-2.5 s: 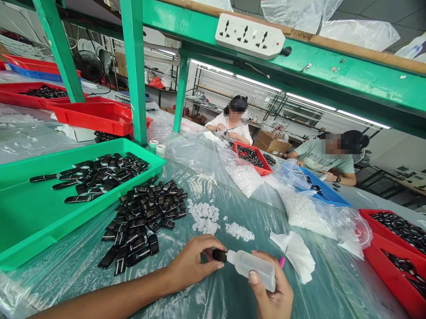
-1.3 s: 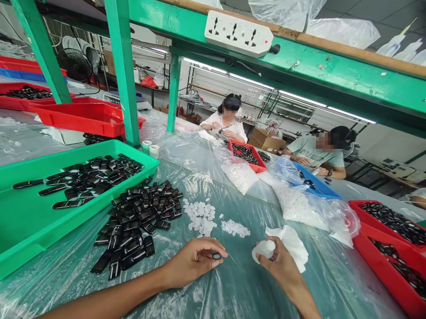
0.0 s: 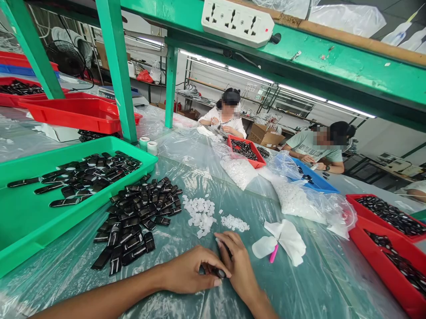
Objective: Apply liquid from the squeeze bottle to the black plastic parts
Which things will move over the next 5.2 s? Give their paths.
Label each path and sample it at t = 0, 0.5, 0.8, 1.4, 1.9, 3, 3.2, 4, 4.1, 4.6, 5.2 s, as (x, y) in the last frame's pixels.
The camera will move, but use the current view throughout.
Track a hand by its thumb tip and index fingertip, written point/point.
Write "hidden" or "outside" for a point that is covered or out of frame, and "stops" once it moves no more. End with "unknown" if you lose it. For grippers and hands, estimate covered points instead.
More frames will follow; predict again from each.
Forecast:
glossy black plastic part: (218, 272) (218, 253) (217, 252) (217, 249) (217, 252) (214, 247) (214, 247) (215, 247) (215, 247) (215, 251) (211, 244)
left hand: (224, 283)/(235, 280) (224, 262)/(224, 273) (224, 258)/(220, 274) (225, 254)/(229, 261) (226, 258)/(231, 260) (224, 251)/(221, 264) (224, 252)/(222, 264) (224, 250)/(222, 265) (224, 250)/(222, 265) (221, 239)/(226, 261) (221, 246)/(217, 262)
right hand: (222, 242)/(213, 235) (226, 254)/(226, 248) (226, 253)/(225, 246) (232, 238)/(227, 227) (234, 233)/(227, 234) (226, 249)/(222, 238) (225, 250)/(222, 238) (224, 252)/(220, 239) (224, 251)/(220, 239) (226, 248)/(224, 241) (222, 256)/(220, 239)

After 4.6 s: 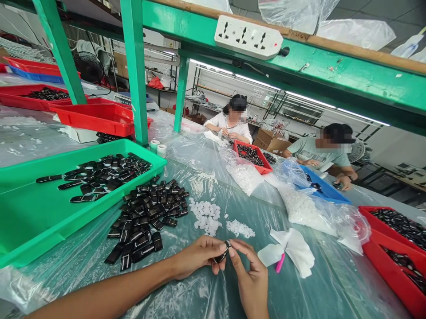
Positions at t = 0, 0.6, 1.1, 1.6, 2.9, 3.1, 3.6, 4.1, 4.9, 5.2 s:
translucent squeeze bottle: (270, 254) (270, 254) (270, 254) (270, 254) (270, 254) (270, 254) (270, 254) (266, 252) (258, 247) (246, 249)
glossy black plastic part: hidden hidden hidden hidden (198, 219) (207, 224) (211, 226) (217, 229) (218, 246) (218, 245)
left hand: (228, 242)/(232, 264) (228, 249)/(223, 265) (149, 160)/(140, 142) (156, 231)/(164, 214) (200, 215)/(202, 220) (208, 218)/(207, 221) (215, 222)/(216, 222) (219, 217)/(224, 227) (226, 258)/(226, 247) (224, 256)/(225, 246)
right hand: (232, 252)/(229, 244) (227, 260)/(226, 242) (231, 258)/(225, 252) (228, 261)/(221, 252) (232, 262)/(225, 255) (262, 254)/(256, 245) (278, 249)/(285, 226) unknown

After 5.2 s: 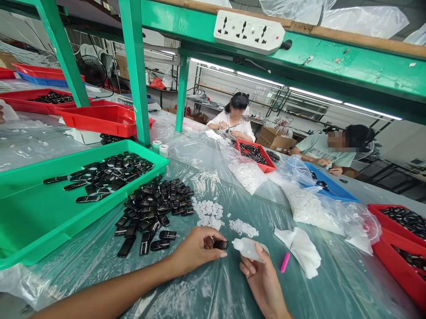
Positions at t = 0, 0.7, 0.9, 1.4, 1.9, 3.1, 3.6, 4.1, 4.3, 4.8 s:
translucent squeeze bottle: (250, 248) (250, 255) (250, 255) (250, 258) (250, 261) (251, 259) (250, 261) (251, 262) (257, 259) (253, 262)
right hand: (257, 243)/(249, 244) (250, 250)/(248, 246) (250, 250)/(250, 247) (248, 254)/(250, 250) (246, 257)/(250, 253) (249, 254)/(250, 252) (247, 257)/(249, 254) (249, 258)/(250, 255) (257, 253)/(254, 250) (249, 256)/(251, 253)

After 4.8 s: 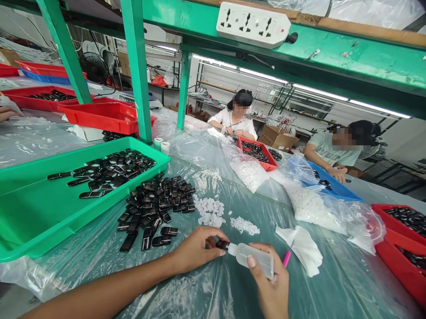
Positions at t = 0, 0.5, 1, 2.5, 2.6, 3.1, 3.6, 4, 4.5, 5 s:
right hand: (250, 253)/(252, 250) (250, 252)/(252, 250) (249, 254)/(250, 251) (241, 264)/(248, 258) (246, 259)/(251, 256) (255, 251)/(255, 249) (246, 260)/(251, 254) (247, 259)/(252, 256) (259, 251)/(257, 248) (252, 254)/(254, 252)

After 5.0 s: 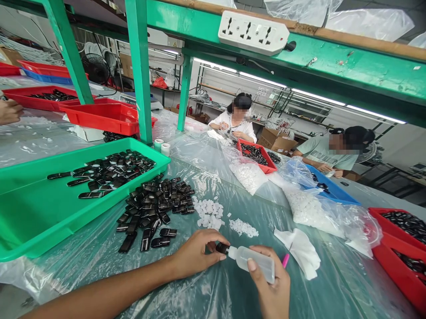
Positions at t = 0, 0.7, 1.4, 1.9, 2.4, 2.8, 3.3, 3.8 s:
left hand: (227, 257)/(233, 249) (229, 252)/(231, 251) (227, 252)/(232, 254) (229, 266)/(229, 255) (229, 260)/(234, 252) stops
right hand: (251, 256)/(253, 254) (252, 257)/(255, 254) (244, 262)/(250, 255) (246, 260)/(251, 256) (248, 261)/(253, 256) (244, 263)/(249, 255) (251, 257)/(254, 254) (246, 259)/(250, 254)

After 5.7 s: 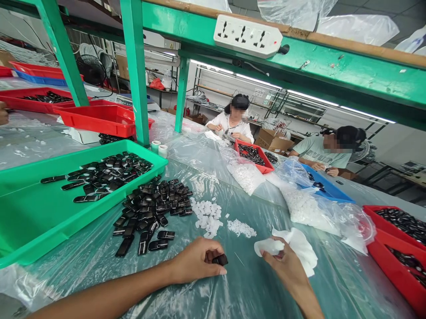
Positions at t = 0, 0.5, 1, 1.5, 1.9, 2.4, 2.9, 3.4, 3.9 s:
glossy black plastic part: (220, 260) (222, 270) (220, 260) (222, 247) (219, 248) (219, 242) (220, 241) (219, 242) (219, 247)
tiny white plastic piece: hidden hidden hidden hidden hidden hidden hidden (235, 239) (231, 250)
left hand: (229, 274)/(226, 269) (229, 288)/(227, 278) (228, 276)/(226, 268) (228, 255)/(228, 257) (227, 252)/(224, 260) (227, 246)/(228, 251) (225, 246)/(226, 247) (226, 247)/(228, 245) (227, 251)/(231, 256)
right hand: (265, 247)/(268, 239) (248, 240)/(245, 228) (225, 211)/(224, 211) (233, 243)/(229, 236) (228, 248)/(225, 237) (232, 244)/(225, 231) (241, 239)/(232, 235) (240, 237)/(235, 239) (235, 249)/(231, 253)

